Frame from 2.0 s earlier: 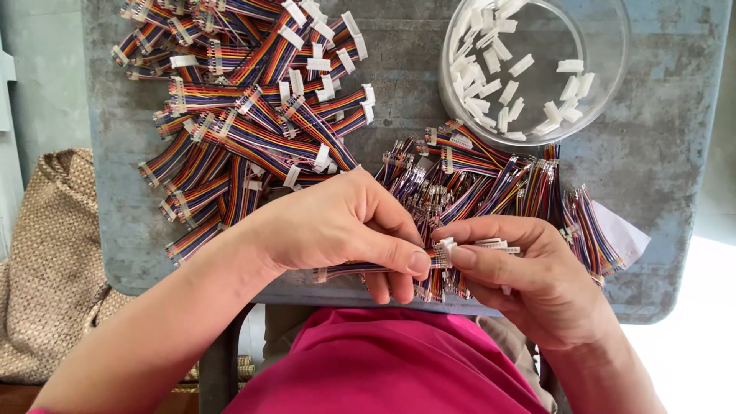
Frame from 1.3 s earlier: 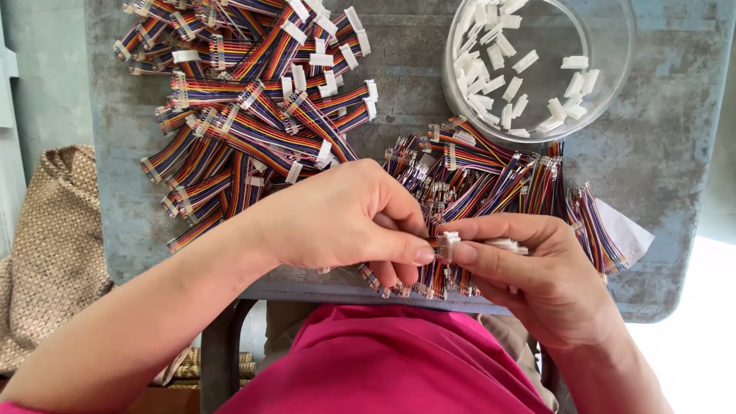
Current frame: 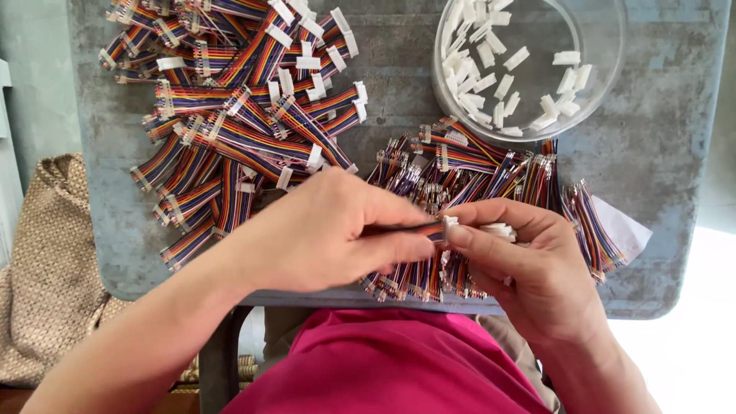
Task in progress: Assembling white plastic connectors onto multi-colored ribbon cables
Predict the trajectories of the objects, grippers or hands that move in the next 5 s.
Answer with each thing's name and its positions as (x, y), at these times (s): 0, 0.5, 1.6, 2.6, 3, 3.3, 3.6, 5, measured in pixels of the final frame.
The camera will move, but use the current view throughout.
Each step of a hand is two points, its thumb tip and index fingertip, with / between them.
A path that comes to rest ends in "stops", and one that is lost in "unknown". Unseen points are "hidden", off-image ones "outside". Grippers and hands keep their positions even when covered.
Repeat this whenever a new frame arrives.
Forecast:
multi-colored ribbon cable: (391, 233) (389, 232) (290, 108) stops
white plastic connector: (450, 227) (439, 232) (329, 75) stops
multi-colored ribbon cable: hidden hidden (412, 230) (408, 280) (389, 251) (396, 249) (390, 245) (378, 271)
bunch of white plastic connectors: (498, 232) (487, 241) hidden hidden (488, 249) hidden hidden (494, 241)
left hand: (430, 251)/(435, 249) (422, 235)/(381, 248) (411, 223)/(401, 235) (445, 256)/(455, 267) (426, 225)/(434, 237) (425, 226)/(432, 235) (433, 237)/(438, 256) (420, 270)/(418, 284)
right hand: (454, 234)/(447, 221) (437, 242)/(438, 226) (406, 288)/(431, 321) (473, 229)/(438, 216) (481, 187)/(428, 185) (463, 217)/(441, 203) (446, 222)/(432, 218) (455, 243)/(438, 226)

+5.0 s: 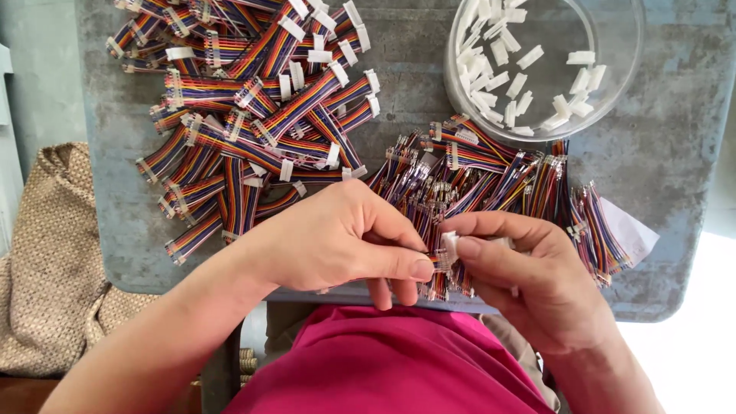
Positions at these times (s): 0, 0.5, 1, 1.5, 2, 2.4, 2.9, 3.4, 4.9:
multi-colored ribbon cable: (385, 274) (372, 269) (383, 260) (389, 243) (393, 228) (396, 221) (398, 221) (442, 211) (428, 209)
white plastic connector: (450, 245) (449, 248) (445, 249) (440, 242) (444, 228) (441, 224) (440, 223) (458, 206) (442, 207)
bunch of white plastic connectors: (501, 245) (496, 249) (496, 251) (490, 248) (490, 241) (486, 238) (483, 240) (501, 227) (481, 225)
left hand: (428, 273)/(425, 288) (427, 267)/(426, 282) (426, 265)/(415, 284) (426, 248)/(407, 267) (434, 239)/(406, 270) (425, 233)/(403, 259) (423, 230)/(387, 242) (447, 200)/(435, 216) (424, 211)/(423, 220)
right hand: (462, 246)/(444, 229) (459, 262)/(446, 237) (451, 264)/(443, 239) (439, 256)/(438, 238) (446, 238)/(443, 225) (441, 234)/(440, 221) (435, 234)/(435, 221) (460, 216)/(455, 202) (444, 218)/(441, 205)

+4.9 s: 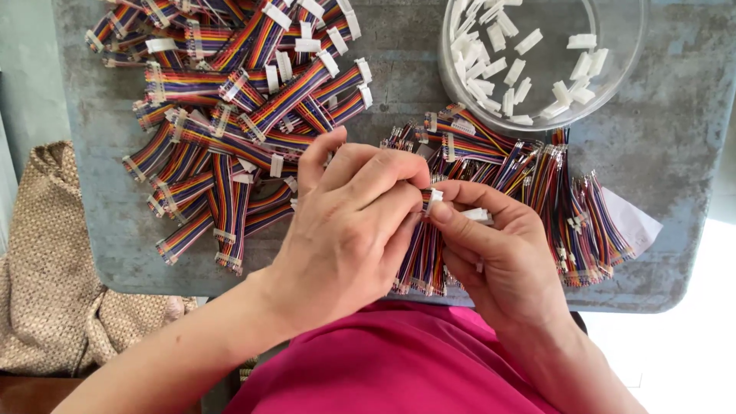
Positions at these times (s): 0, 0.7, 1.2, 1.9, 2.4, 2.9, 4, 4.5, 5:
multi-colored ribbon cable: (422, 201) (307, 118) stops
white plastic connector: (436, 199) (346, 81) stops
multi-colored ribbon cable: hidden hidden (453, 242) (436, 291) (416, 293) (411, 294) (400, 279) (400, 285) (383, 284)
white plastic connector: hidden hidden hidden hidden hidden hidden (439, 240) (449, 258) (456, 263)
bunch of white plastic connectors: (476, 216) hidden hidden hidden hidden hidden (485, 281) (492, 271) (498, 262)
left hand: (416, 204)/(415, 213) (403, 295)/(371, 278) (427, 314)/(421, 303) (466, 284)/(462, 308) (455, 275)/(457, 300) (454, 259)/(454, 291) (444, 284)/(440, 302) (444, 308)/(437, 324) (434, 294)/(416, 312)
right hand: (438, 210)/(435, 197) (452, 249)/(425, 257) (431, 288)/(437, 317) (482, 247)/(461, 230) (474, 234)/(443, 233) (458, 235)/(433, 232) (457, 249)/(421, 220) (462, 282)/(440, 244) (465, 275)/(447, 258)

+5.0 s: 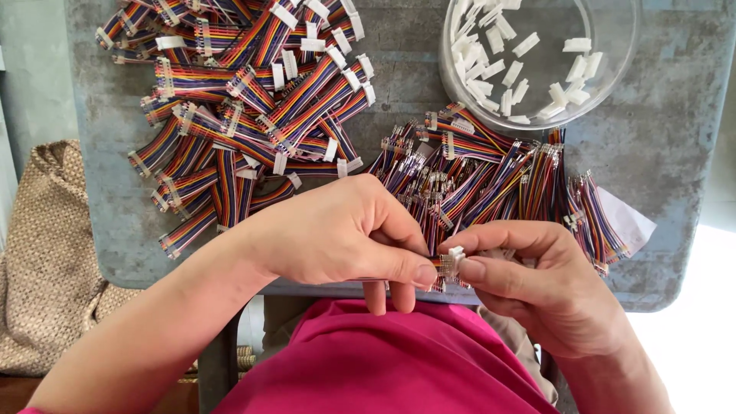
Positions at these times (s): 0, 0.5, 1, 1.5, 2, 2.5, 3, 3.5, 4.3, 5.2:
multi-colored ribbon cable: (385, 274) (394, 267) (399, 238) (402, 227) (399, 220) (395, 220) (346, 179) (275, 122) stops
white plastic connector: (455, 258) (458, 252) (450, 244) (452, 227) (441, 225) (434, 228) (394, 174) (330, 125) stops
multi-colored ribbon cable: hidden hidden hidden hidden hidden hidden hidden hidden (442, 212) (412, 245)
bunch of white plastic connectors: (497, 255) (500, 252) (503, 252) (497, 240) (486, 242) (478, 246) hidden hidden hidden hidden
left hand: (435, 282)/(417, 301) (439, 276)/(416, 292) (440, 254)/(408, 273) (433, 239)/(408, 267) (421, 229)/(375, 239) (414, 226)/(378, 237) (362, 180)/(322, 215) (373, 280)/(351, 283) (428, 284)/(423, 246) (447, 233)/(456, 236)
right hand: (465, 268)/(447, 252) (466, 264)/(448, 246) (451, 255)/(450, 241) (460, 236)/(451, 222) (437, 235)/(434, 223) (428, 238)/(430, 221) (455, 220)/(450, 206) (445, 254)/(432, 250) (431, 270)/(436, 302) (468, 208)/(448, 204)

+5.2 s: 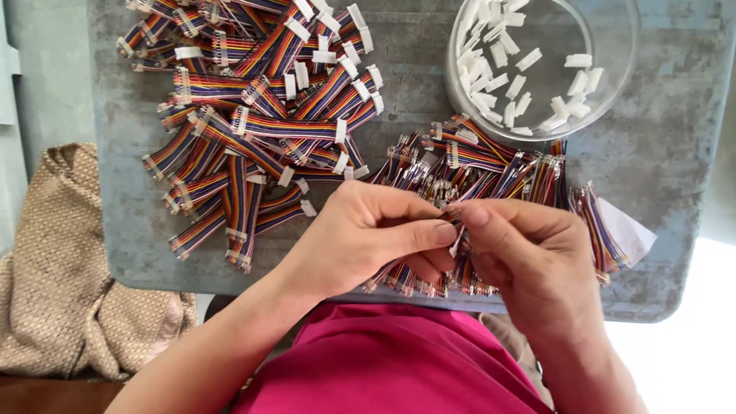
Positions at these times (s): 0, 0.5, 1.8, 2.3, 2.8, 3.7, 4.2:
multi-colored ribbon cable: (416, 247) (419, 246) (393, 244) (396, 247) (396, 249) (397, 238) (403, 230)
left hand: (451, 236)/(460, 240) (441, 229)/(458, 226) (437, 250)/(445, 259) (435, 252)/(426, 271) (434, 257)/(423, 272) (435, 245)/(420, 260) (439, 252)/(431, 260)
right hand: (471, 213)/(452, 209) (475, 218)/(445, 209) (470, 248)/(455, 237) (465, 252)/(447, 231) (463, 259)/(448, 243) (450, 244)/(447, 236) (448, 248)/(445, 234)

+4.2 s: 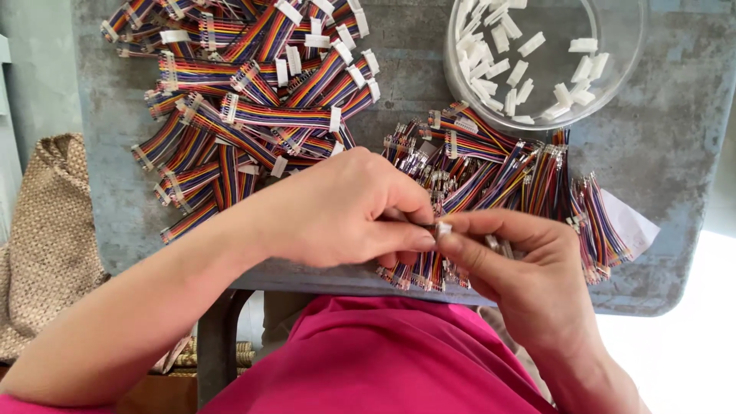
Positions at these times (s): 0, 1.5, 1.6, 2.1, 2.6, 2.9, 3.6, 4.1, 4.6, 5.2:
multi-colored ribbon cable: (397, 223) (281, 133) stops
white plastic connector: (443, 230) (328, 109) stops
multi-colored ribbon cable: hidden (405, 243) (407, 243) (408, 232) (402, 267) (391, 242) (392, 250) (389, 252) (389, 244) (379, 245)
white plastic connector: hidden hidden hidden hidden hidden hidden (441, 222) (441, 232) (448, 242) (441, 245)
bunch of white plastic connectors: (498, 245) hidden hidden hidden hidden (489, 248) (495, 254) (480, 262) (485, 276) (488, 245)
left hand: (434, 246)/(426, 254) (382, 277)/(378, 278) (425, 309)/(403, 293) (423, 242)/(447, 238) (451, 250)/(439, 270) (416, 228)/(430, 236) (426, 254)/(434, 272) (424, 263)/(428, 280) (425, 261)/(421, 280) (417, 260)/(408, 282)
right hand: (444, 241)/(441, 227) (460, 265)/(427, 273) (423, 272)/(437, 320) (405, 284)/(395, 300) (454, 220)/(439, 223) (468, 213)/(435, 198) (460, 230)/(438, 210) (450, 239)/(435, 211) (454, 241)/(434, 229) (453, 259)/(441, 229)

